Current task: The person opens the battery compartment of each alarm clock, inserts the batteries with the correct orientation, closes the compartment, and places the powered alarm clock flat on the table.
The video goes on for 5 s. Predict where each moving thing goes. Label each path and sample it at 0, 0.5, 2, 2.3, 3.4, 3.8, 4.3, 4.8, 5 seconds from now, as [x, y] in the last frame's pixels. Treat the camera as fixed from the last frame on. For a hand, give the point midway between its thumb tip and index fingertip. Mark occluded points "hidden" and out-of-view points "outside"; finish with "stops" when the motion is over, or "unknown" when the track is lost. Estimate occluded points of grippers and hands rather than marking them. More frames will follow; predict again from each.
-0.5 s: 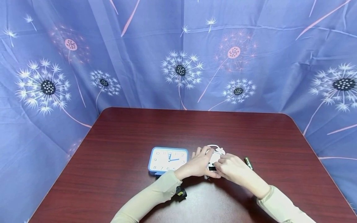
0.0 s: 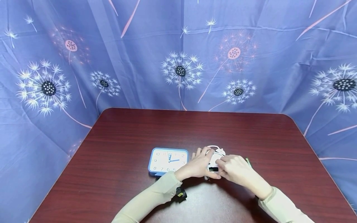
white battery cover: [216, 165] [219, 170] [218, 191] stops
right hand: [224, 169] [227, 173] [222, 193] [221, 194] [220, 179] [232, 158] [246, 159] [251, 161] [249, 161]

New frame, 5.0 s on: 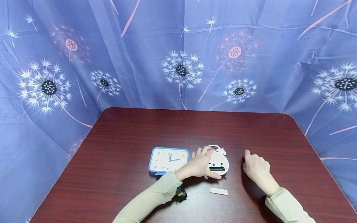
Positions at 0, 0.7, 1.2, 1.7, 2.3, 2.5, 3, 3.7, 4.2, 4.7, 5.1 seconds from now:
green AA battery: hidden [236, 150] [229, 154] [222, 163] [222, 165] [221, 166] [221, 165] [220, 166] [217, 168] stops
right hand: [250, 160] [238, 151] [229, 155] [224, 162] [222, 166] [223, 166] [223, 167] [223, 167] [225, 168] [226, 166] [225, 165]

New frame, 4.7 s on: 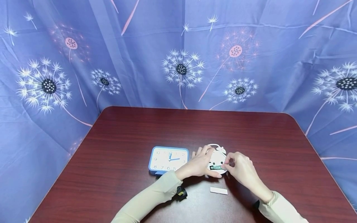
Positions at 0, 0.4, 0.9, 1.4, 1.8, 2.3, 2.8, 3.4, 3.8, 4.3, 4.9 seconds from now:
right hand: [226, 165] [225, 164] [226, 164] [229, 162] [226, 170] [224, 171] [215, 168] [218, 163] [219, 166] stops

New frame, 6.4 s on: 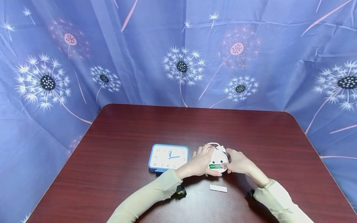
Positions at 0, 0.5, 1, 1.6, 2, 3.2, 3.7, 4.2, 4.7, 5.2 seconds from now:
white battery cover: [219, 188] [219, 188] [218, 188] [215, 194] [214, 192] [221, 169] [216, 167] stops
right hand: [225, 164] [227, 165] [219, 195] [217, 196] [217, 192] [220, 165] [221, 169] [220, 170] [220, 170] [217, 168]

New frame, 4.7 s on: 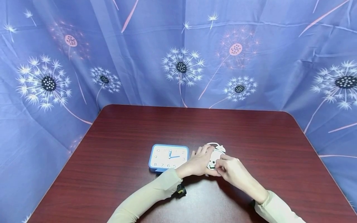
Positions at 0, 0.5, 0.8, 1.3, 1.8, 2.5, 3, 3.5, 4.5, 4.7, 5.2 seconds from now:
left hand: [220, 161] [220, 161] [221, 161] [220, 161] [220, 161] [220, 161] [221, 161] [217, 154] [217, 159] stops
right hand: [220, 170] [217, 167] [223, 164] [219, 167] [224, 169] [224, 170] [223, 165] [224, 165] [225, 163] [226, 164] [226, 167]

